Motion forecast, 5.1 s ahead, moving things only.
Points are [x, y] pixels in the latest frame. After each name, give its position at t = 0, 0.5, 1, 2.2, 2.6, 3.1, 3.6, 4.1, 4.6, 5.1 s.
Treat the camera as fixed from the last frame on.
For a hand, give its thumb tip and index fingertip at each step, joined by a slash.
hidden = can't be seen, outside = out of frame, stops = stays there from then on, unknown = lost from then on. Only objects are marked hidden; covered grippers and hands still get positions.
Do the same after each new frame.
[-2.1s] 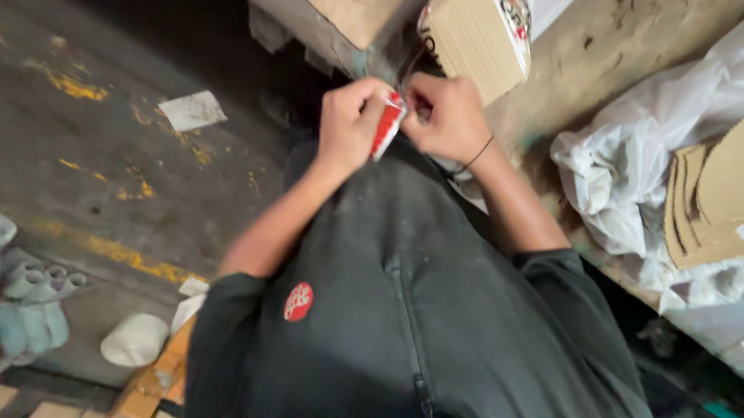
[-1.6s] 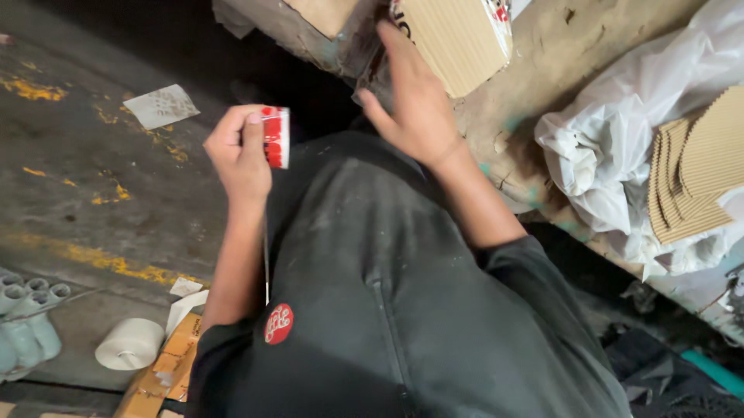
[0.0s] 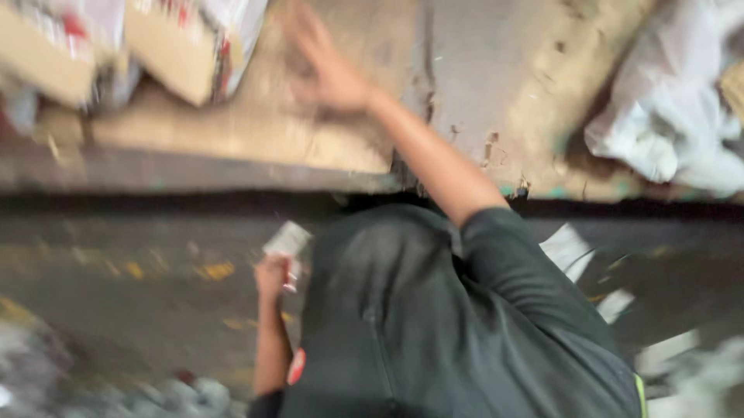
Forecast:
red and white printed tape roll: [288, 274] [403, 144] hidden [336, 78] stops
corrugated cardboard sheet: [735, 91] outside outside [547, 210] [466, 264] [493, 263] [470, 257] [479, 244] [529, 239] [480, 156]
long white plastic-wrapped bundle: [639, 104] [639, 104] [639, 104] [609, 118] [505, 126] [532, 133] [549, 127] [536, 93] [539, 116] [575, 138]
left hand: [288, 251]/[289, 254] [395, 168]/[401, 162] [331, 84]/[334, 77] [562, 106]/[575, 89] [440, 139]/[459, 112] [488, 146]/[481, 88] [462, 153]/[497, 131] [461, 151]/[475, 124] [460, 163]/[448, 134] [443, 165]/[441, 143]
right hand: [285, 89]/[277, 22] [700, 161]/[743, 160] outside [590, 165]/[562, 165] [468, 187]/[476, 194] [505, 191]/[496, 165] [488, 189]/[483, 178] [495, 170]/[508, 188] [593, 157]/[586, 180] [668, 270]/[671, 250]

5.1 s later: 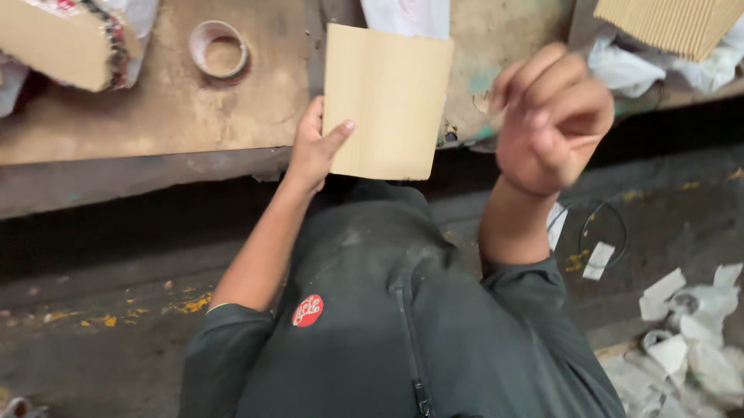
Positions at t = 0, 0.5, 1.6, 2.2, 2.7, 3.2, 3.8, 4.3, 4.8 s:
corrugated cardboard sheet: [384, 102] [384, 105] [373, 115] [373, 115] [373, 115] [373, 115] [373, 115] [400, 135] [417, 147]
left hand: [354, 122]/[349, 100] [351, 121]/[338, 97] [469, 160]/[461, 167] [465, 160]/[448, 164] [443, 165]/[429, 162] [439, 165]/[433, 161] [350, 151]/[344, 148] unknown
right hand: [532, 134]/[538, 118] [539, 223]/[538, 228] [495, 170]/[497, 155] [489, 169]/[490, 155] [503, 159]/[504, 148] [473, 183]/[498, 133] unknown

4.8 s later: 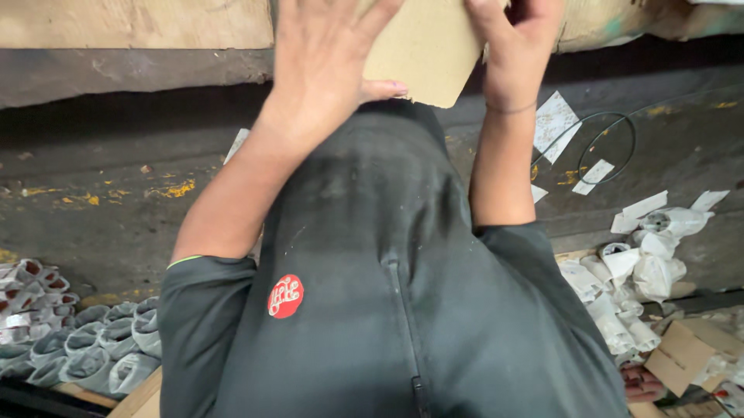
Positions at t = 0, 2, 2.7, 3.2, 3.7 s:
corrugated cardboard sheet: [421, 46] [396, 47] [390, 33] [398, 10] [407, 21]
right hand: outside [406, 84]/[421, 12] [409, 77]/outside [398, 83]/outside [407, 80]/outside

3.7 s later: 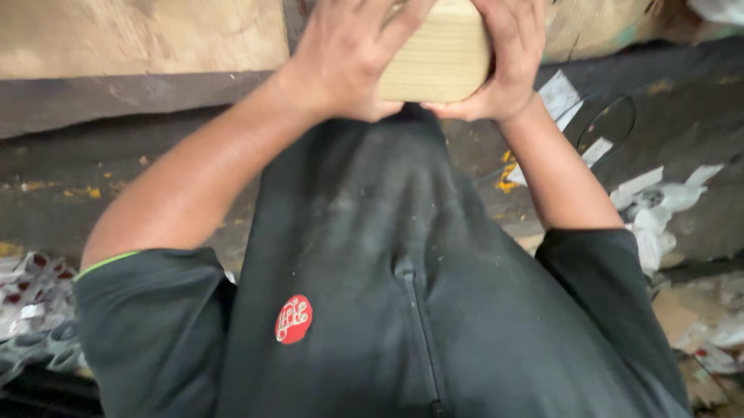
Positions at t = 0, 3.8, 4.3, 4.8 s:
corrugated cardboard sheet: [432, 53] [448, 63] [429, 57] [444, 72]
left hand: [400, 87]/[423, 1] [391, 102]/[402, 26] [355, 116]/[368, 4] [389, 76]/[438, 23]
right hand: [424, 94]/outside [465, 99]/[521, 10] [455, 93]/[511, 9] [440, 101]/[472, 17]

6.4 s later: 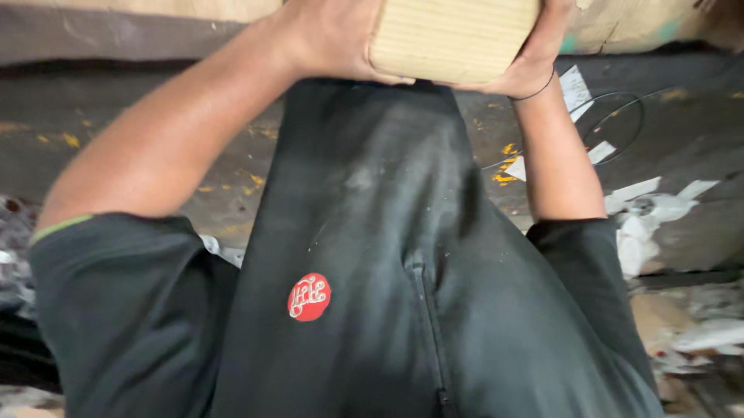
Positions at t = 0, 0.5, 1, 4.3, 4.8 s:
corrugated cardboard sheet: [453, 37] outside [429, 18] hidden hidden
right hand: [448, 70]/outside [445, 76]/outside [414, 131]/[467, 21] unknown

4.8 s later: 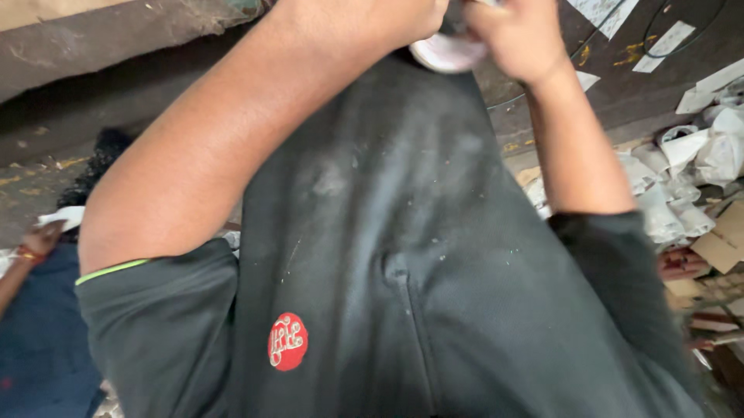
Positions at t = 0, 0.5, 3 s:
right hand: [463, 18]/[457, 15] [461, 16]/outside outside

